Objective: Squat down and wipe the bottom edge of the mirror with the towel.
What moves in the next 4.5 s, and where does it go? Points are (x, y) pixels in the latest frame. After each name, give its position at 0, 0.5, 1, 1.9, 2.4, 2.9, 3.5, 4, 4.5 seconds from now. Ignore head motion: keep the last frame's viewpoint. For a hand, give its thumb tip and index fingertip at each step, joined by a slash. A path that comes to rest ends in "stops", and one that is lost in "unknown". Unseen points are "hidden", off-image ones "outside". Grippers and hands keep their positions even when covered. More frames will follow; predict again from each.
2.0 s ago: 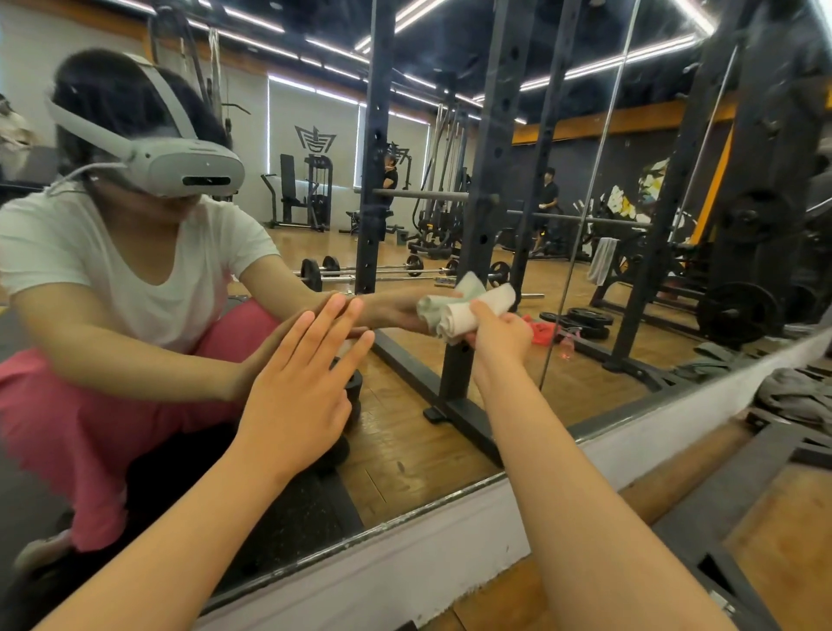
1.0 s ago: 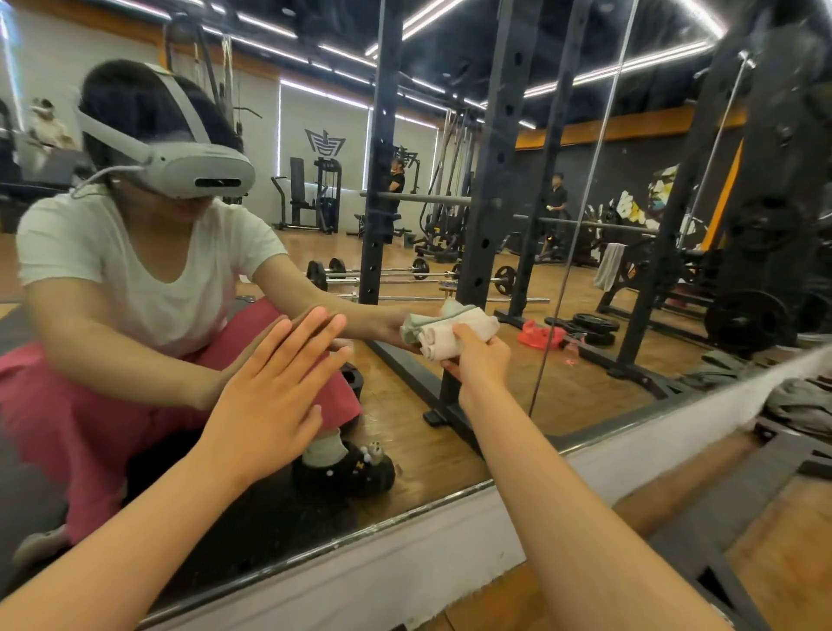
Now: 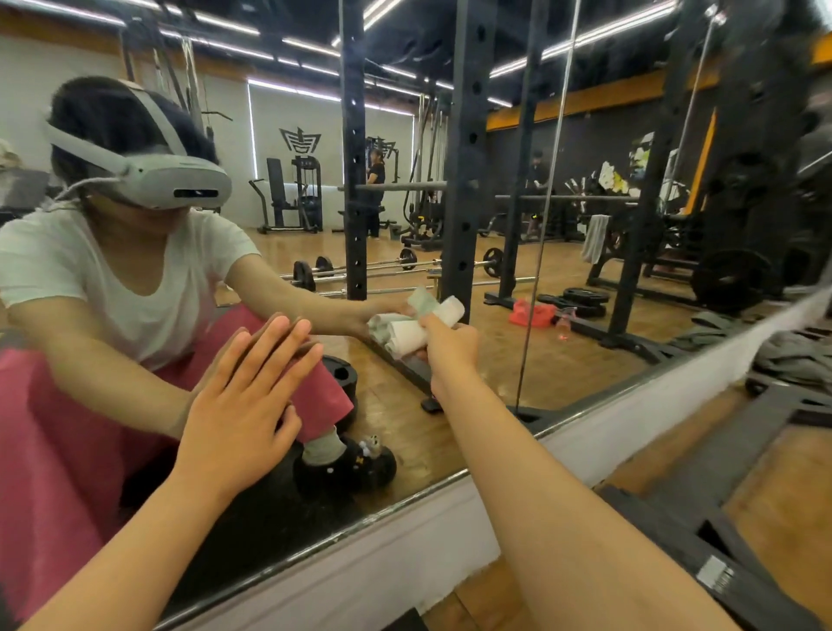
small white towel: (424, 328) (430, 354) (431, 365) (426, 419) (433, 412) (429, 479) (424, 498) (415, 454) (409, 497)
right hand: (422, 320)/(439, 324) (425, 347)/(440, 339) (429, 354)/(440, 362) (426, 408)/(432, 409) (437, 406)/(448, 402) (424, 472)/(430, 466) (422, 493)/(428, 489) (418, 459)/(431, 445) (408, 500)/(421, 492)

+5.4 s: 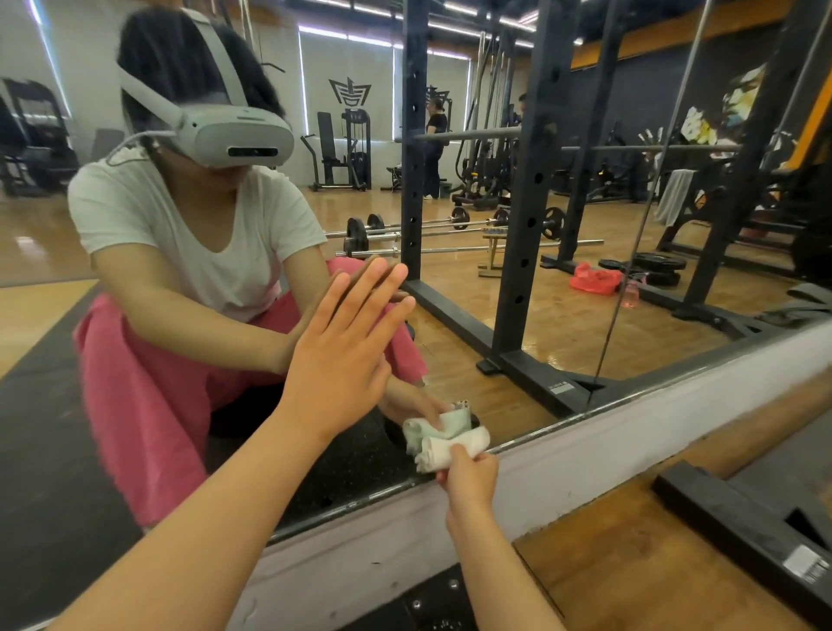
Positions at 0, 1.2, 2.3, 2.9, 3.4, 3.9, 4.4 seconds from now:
small white towel: (454, 448) (454, 325) (430, 345) (448, 222) (409, 347) (399, 358) (421, 469)
left hand: (373, 345)/(405, 286) (345, 325)/(370, 262) (350, 319)/(363, 264) (344, 318)/(366, 261) (334, 314)/(358, 260) stops
right hand: (452, 454)/(463, 448) (455, 325)/(474, 311) (430, 340)/(444, 327) (445, 226)/(447, 216) (423, 349)/(416, 337) (418, 369)/(407, 343) (451, 478)/(427, 464)

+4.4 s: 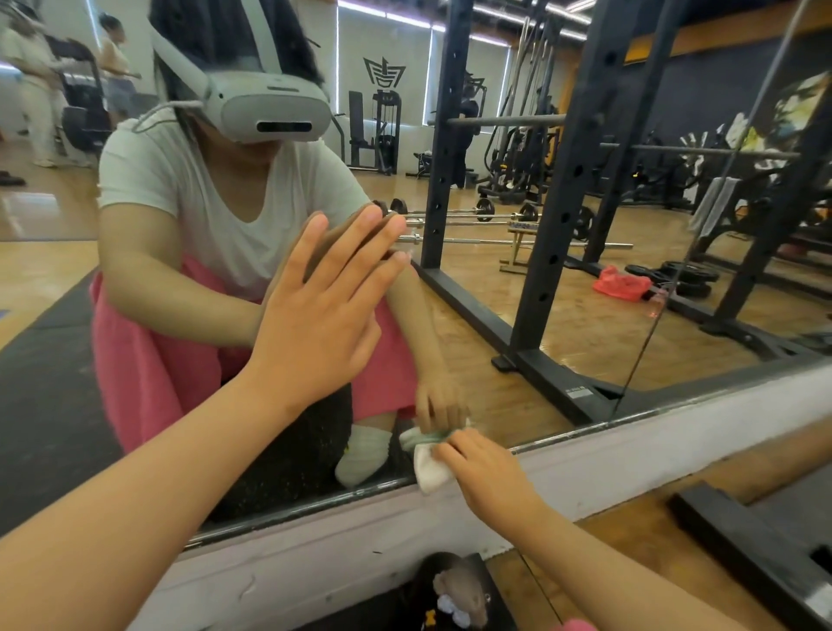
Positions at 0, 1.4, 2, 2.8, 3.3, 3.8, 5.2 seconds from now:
small white towel: (435, 464) (433, 453) (411, 490) (405, 441) (472, 278) (443, 311) (357, 211)
left hand: (364, 295)/(396, 237) (367, 298)/(393, 241) (363, 297)/(394, 242) (365, 301)/(395, 238) (364, 303)/(396, 235) (362, 301)/(396, 240) (294, 272)/(279, 178)
right hand: (466, 477)/(443, 460) (457, 460)/(450, 447) (429, 500)/(419, 490) (427, 440)/(421, 434) (479, 294)/(484, 274) (459, 328)/(458, 307) (365, 237)/(367, 190)

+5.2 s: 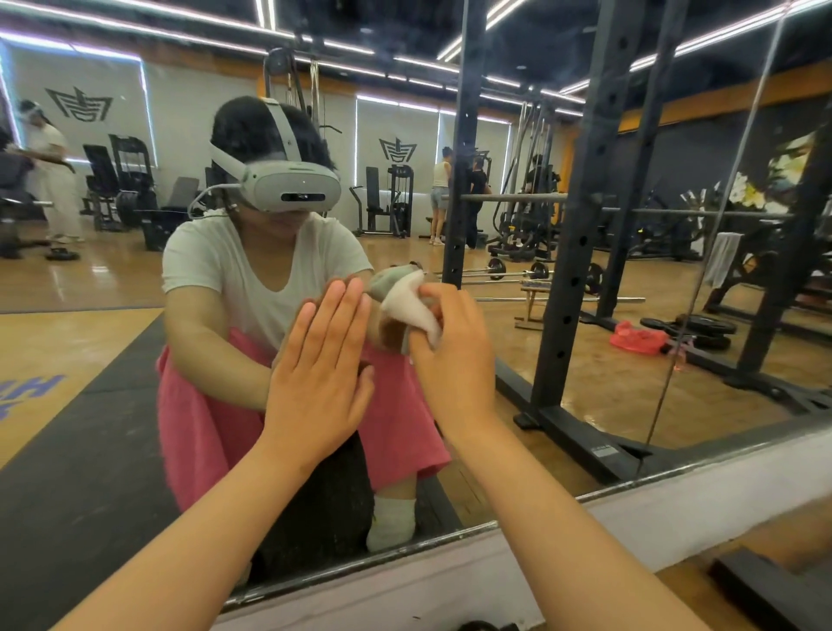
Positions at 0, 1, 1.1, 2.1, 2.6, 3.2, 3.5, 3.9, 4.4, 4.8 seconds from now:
small white towel: (410, 306) (385, 340) (403, 322) (419, 413) (430, 434) (437, 451) (432, 511) (435, 529) (409, 565) (399, 460)
left hand: (360, 353)/(354, 286) (348, 346)/(337, 277) (350, 346)/(337, 277) (340, 349)/(337, 280) stops
right hand: (415, 324)/(417, 290) (402, 358)/(389, 318) (419, 341)/(409, 305) (437, 426)/(421, 396) (445, 451)/(433, 420) (450, 462)/(442, 438) (455, 524)/(440, 504) (455, 549)/(442, 525) (430, 611)/(415, 572) (422, 463)/(411, 450)

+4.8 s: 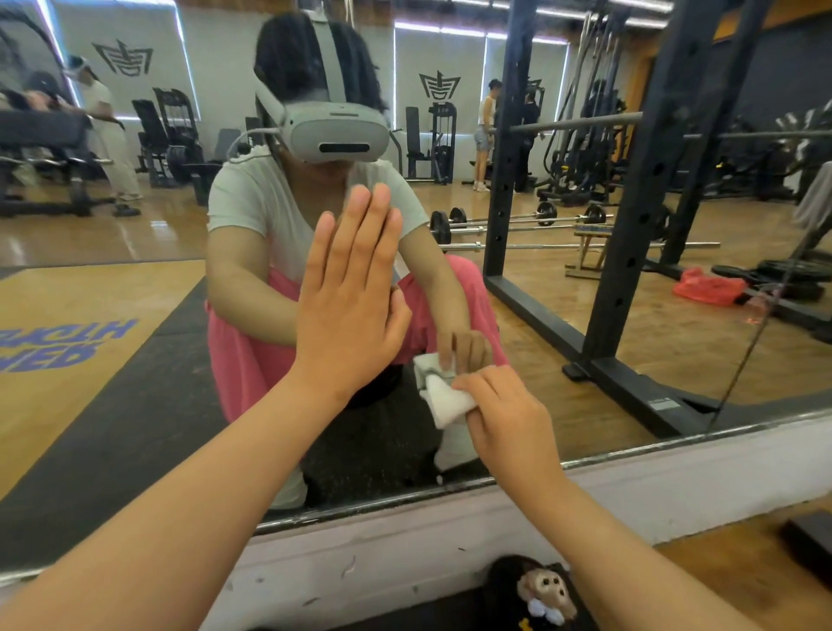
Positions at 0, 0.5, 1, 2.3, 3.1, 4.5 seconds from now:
small white towel: (449, 399) (434, 506) (449, 329) (403, 411) (381, 436) (419, 497)
left hand: (385, 280)/(383, 198) (385, 281)/(383, 198) (386, 280)/(383, 198) (335, 368)/(358, 310) (311, 372)/(338, 317) (317, 370)/(340, 315)
right hand: (473, 403)/(461, 389) (456, 532)/(447, 507) (475, 336)/(464, 315) (432, 415)/(422, 401) (416, 436)/(400, 426) (455, 503)/(439, 492)

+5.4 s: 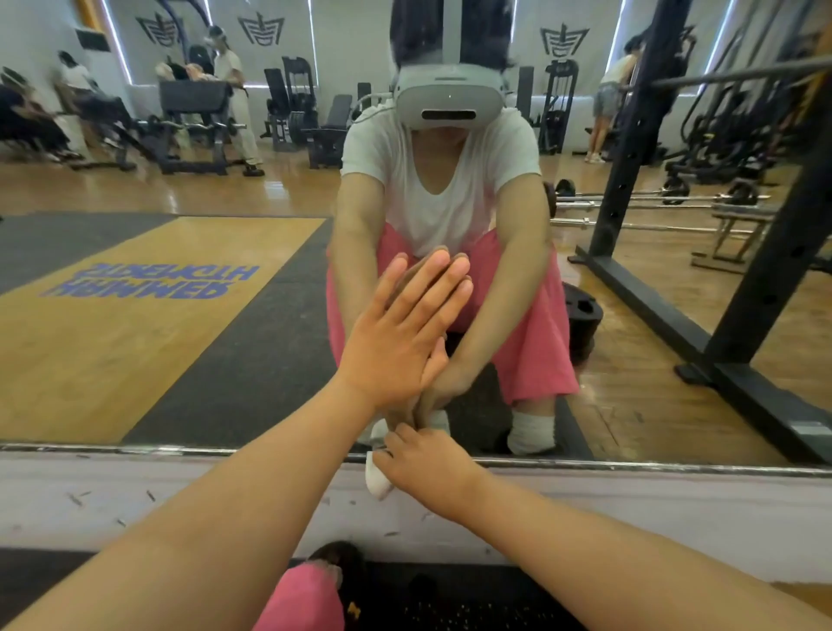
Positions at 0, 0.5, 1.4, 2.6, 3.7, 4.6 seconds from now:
small white towel: (380, 474) (423, 456) (453, 356) (468, 248) (400, 328) (374, 390)
left hand: (437, 322)/(465, 269) (436, 322)/(465, 268) (424, 262)/(442, 206) (377, 247)/(381, 173) (367, 249)/(374, 179) (317, 247)/(311, 174)
right hand: (417, 493)/(394, 467) (463, 473)/(436, 446) (485, 344)/(476, 345) (500, 250)/(490, 233) (429, 321)/(419, 319) (408, 385)/(401, 386)

